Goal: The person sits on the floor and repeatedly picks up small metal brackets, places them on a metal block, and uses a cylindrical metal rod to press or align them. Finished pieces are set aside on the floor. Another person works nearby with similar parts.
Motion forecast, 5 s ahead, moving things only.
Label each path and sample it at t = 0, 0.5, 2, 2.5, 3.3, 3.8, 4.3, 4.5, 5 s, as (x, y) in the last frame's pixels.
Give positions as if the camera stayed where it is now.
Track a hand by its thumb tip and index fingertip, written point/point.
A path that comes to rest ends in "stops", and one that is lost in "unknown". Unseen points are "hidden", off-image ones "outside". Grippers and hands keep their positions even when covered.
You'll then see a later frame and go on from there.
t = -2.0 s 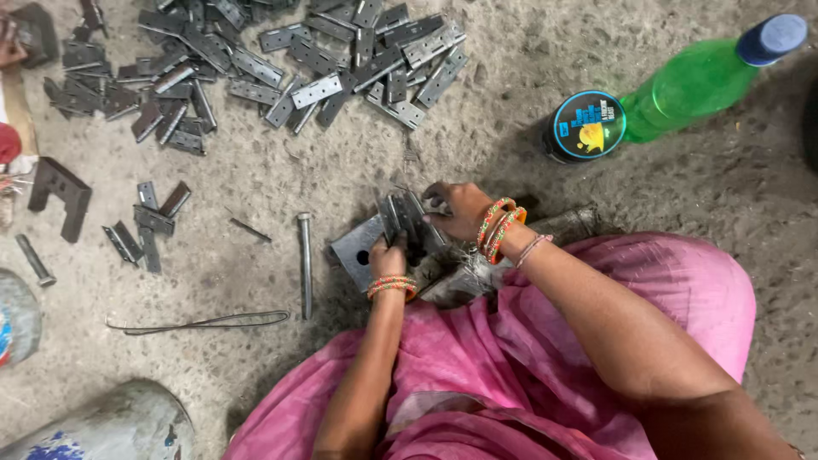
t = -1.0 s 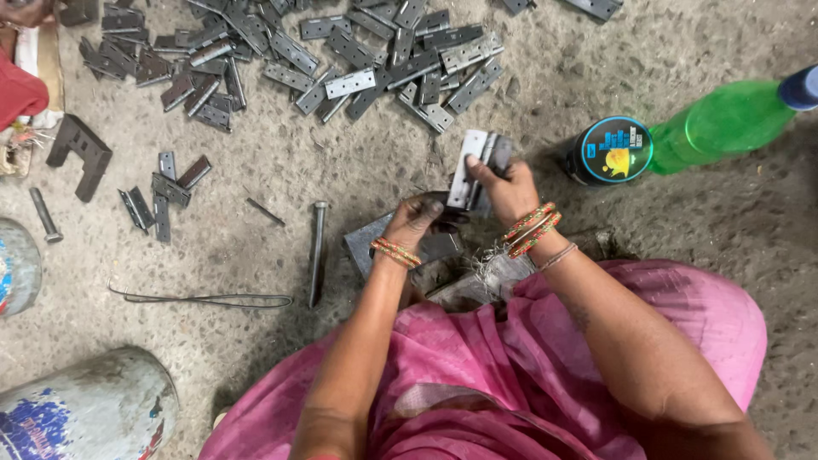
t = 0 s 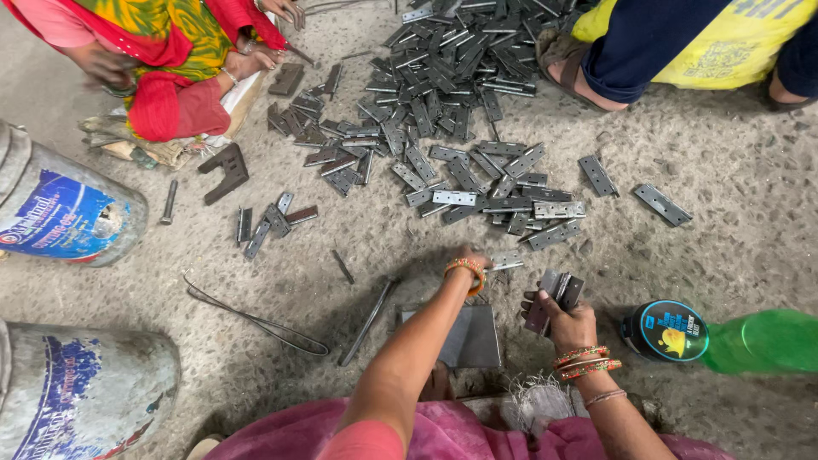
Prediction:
stack of metal hinges: (553, 300) (540, 302) (510, 322) (517, 323) (554, 306) (552, 308) (541, 300) (543, 303) (551, 307)
steel hinge: (502, 259) (444, 246) (489, 312) (498, 312) hidden hidden hidden hidden hidden
shiny steel hinge: (454, 197) (454, 197) (454, 197) (454, 197) (454, 197) (461, 207) (435, 261) (417, 264) (434, 293)
left hand: (499, 262)/(485, 255) (444, 265)/(439, 259) (483, 330)/(486, 316) (492, 326)/(495, 314) (452, 212)/(453, 177) (454, 224)/(452, 209) (436, 262)/(431, 256) (431, 287)/(419, 271) (440, 310)/(429, 300)
right hand: (543, 295)/(540, 290) (532, 297)/(528, 292) (500, 330)/(501, 316) (517, 309)/(517, 310) (541, 302)/(540, 296) (543, 299)/(542, 295) (537, 294)/(534, 287) (536, 294)/(534, 291) (540, 301)/(534, 291)

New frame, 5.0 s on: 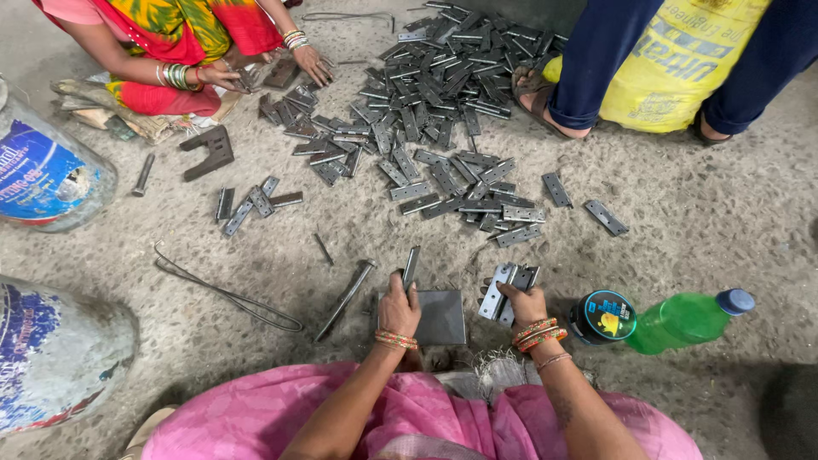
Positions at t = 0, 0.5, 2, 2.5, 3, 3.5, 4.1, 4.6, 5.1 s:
stack of metal hinges: (509, 293) (497, 295) (498, 300) (489, 317) (481, 293) (446, 323) (462, 320) hidden hidden
shiny steel hinge: (410, 270) (412, 289) (471, 302) (465, 314) (381, 317) (391, 315) (411, 336) (389, 331) (395, 332)
left hand: (412, 292)/(402, 282) (413, 299)/(401, 294) (465, 308)/(460, 307) (456, 320)/(453, 317) (378, 310)/(389, 320) (383, 325)/(388, 330) (397, 334)/(407, 334) (387, 318)/(399, 322) (394, 320)/(405, 323)
right hand: (500, 287)/(496, 279) (489, 288)/(489, 284) (477, 301)/(483, 294) (472, 312)/(476, 311) (469, 292)/(471, 285) (445, 324)/(445, 310) (468, 317)/(474, 303) unknown

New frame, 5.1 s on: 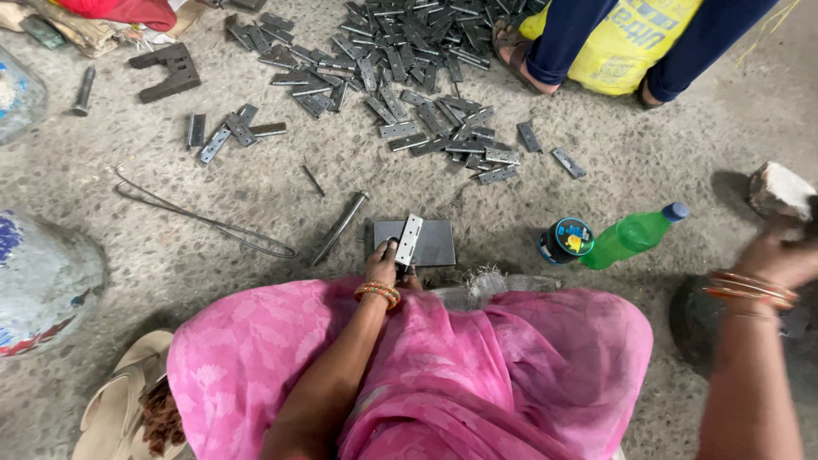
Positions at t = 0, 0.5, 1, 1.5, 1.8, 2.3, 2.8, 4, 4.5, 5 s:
long steel bolt rod: (339, 229) (339, 229) (346, 222) (343, 227) (353, 215) (490, 226) (476, 211) (442, 234) (411, 179) (408, 231)
shiny steel hinge: (409, 240) (442, 233) (484, 236) (454, 244) (451, 244) (441, 240) (448, 249) (441, 242) (426, 236) (427, 239)
left hand: (395, 239)/(403, 243) (435, 245)/(428, 236) (350, 258)/(337, 246) (332, 250)/(319, 240) (353, 227)/(346, 228) (451, 241)/(456, 227) (449, 232)/(453, 217) (425, 245)/(424, 239) (396, 211)/(390, 203) (394, 251)/(386, 245)
right hand: (727, 210)/(752, 203) (441, 230)/(435, 230) (468, 237)/(486, 231) (442, 249)/(462, 234) (446, 254)/(456, 239) (441, 255)/(447, 248) (444, 252)/(449, 246) (438, 247)/(446, 243) (431, 240)/(436, 230) (427, 242)/(432, 237)

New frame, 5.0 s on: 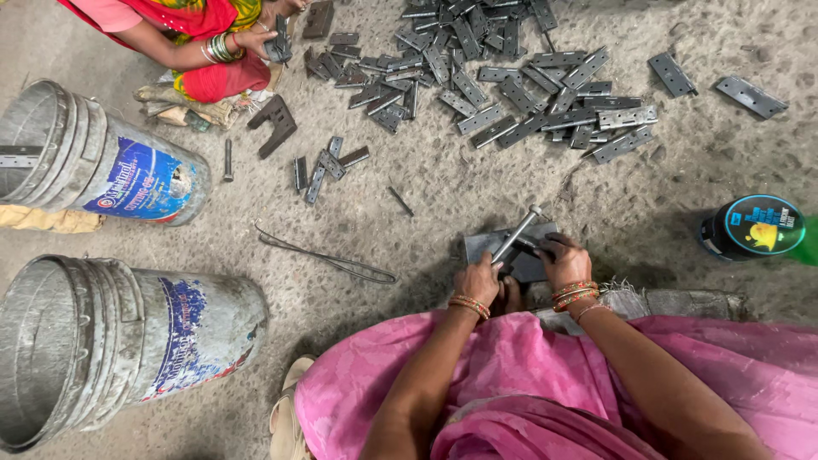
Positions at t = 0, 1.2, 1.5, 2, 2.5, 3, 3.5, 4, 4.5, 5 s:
long steel bolt rod: (511, 239) (517, 236) (519, 239) (520, 257) (525, 252) (528, 247) (482, 234) (484, 234) (484, 237) (459, 248)
shiny steel hinge: (537, 245) (541, 244) (531, 244) (536, 243) (537, 246) (537, 241) (524, 224) (512, 228) (508, 234) (502, 216)
left hand: (498, 264)/(489, 257) (503, 264)/(494, 262) (507, 266)/(493, 263) (373, 175)/(328, 118) (501, 269)/(491, 249) (506, 273)/(501, 257) (474, 244)/(469, 248) (470, 257)/(465, 251) (470, 259)/(466, 253) (454, 264)/(448, 267)
right hand: (537, 249)/(542, 241) (541, 251)/(548, 243) (541, 252)/(546, 242) (540, 258)/(554, 240) (538, 261)/(553, 241) (540, 254)/(550, 236) (520, 234)/(521, 219) (510, 251)/(520, 224) (512, 252)/(520, 226) (509, 218)/(522, 213)

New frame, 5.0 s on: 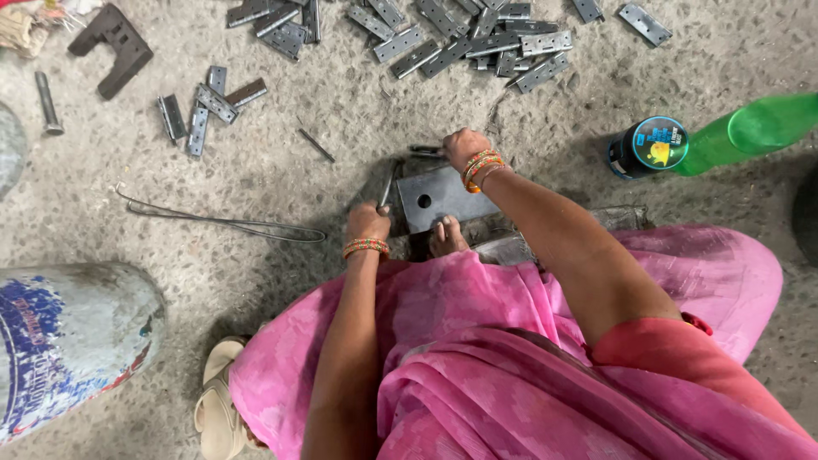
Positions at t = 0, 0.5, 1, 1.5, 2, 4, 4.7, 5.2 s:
long steel bolt rod: (387, 189) (385, 190) (447, 160) (454, 157) (385, 160) (383, 189) (405, 172) (452, 107)
shiny steel hinge: (429, 151) (498, 165) (474, 169) (480, 171) (499, 162) hidden hidden hidden
left hand: (384, 207)/(377, 211) (384, 209)/(377, 210) (441, 197)/(435, 179) (441, 199)/(437, 180) (383, 180)/(383, 179) (341, 200)/(305, 171) (402, 200)/(389, 176) (541, 69)/(526, 9)
right hand: (437, 152)/(449, 146) (487, 168)/(502, 152) (480, 178)/(473, 162) (482, 178)/(479, 162) (488, 171)/(501, 168) outside (546, 160)/(585, 126) (534, 166)/(559, 131)

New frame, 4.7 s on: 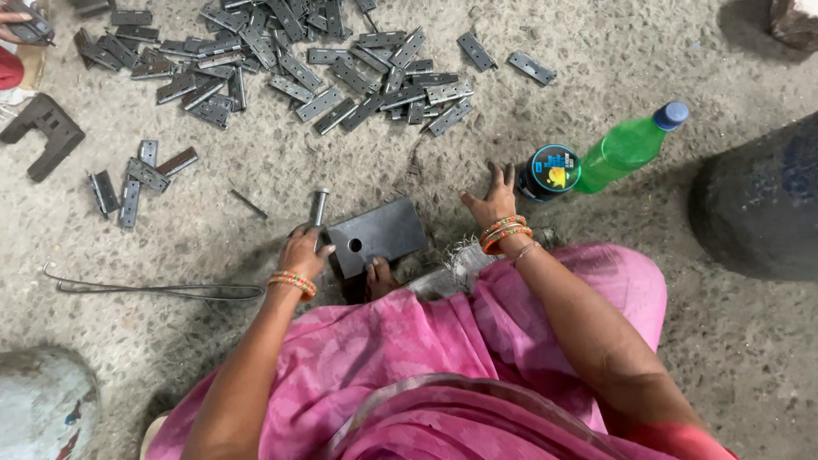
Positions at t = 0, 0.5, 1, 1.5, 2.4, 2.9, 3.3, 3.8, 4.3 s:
long steel bolt rod: (314, 224) (317, 167) stops
dark steel hinge: hidden hidden hidden hidden (362, 153) (384, 206) (458, 186) (451, 203) (440, 200)
left hand: (334, 247)/(321, 226) (447, 115)/(426, 66) (428, 94)/(440, 78) (400, 122)/(418, 106) (369, 180)/(369, 160) (376, 213)/(377, 201) (443, 181)/(406, 128) (305, 148)/(179, 93) (446, 231)/(428, 197)
right hand: (463, 195)/(492, 161) (450, 202)/(469, 168) (444, 210)/(458, 180) (439, 210)/(452, 181) (423, 219)/(430, 191) (422, 214)/(428, 191) (464, 164)/(459, 165) (451, 169)/(443, 179) (445, 175)/(444, 169)

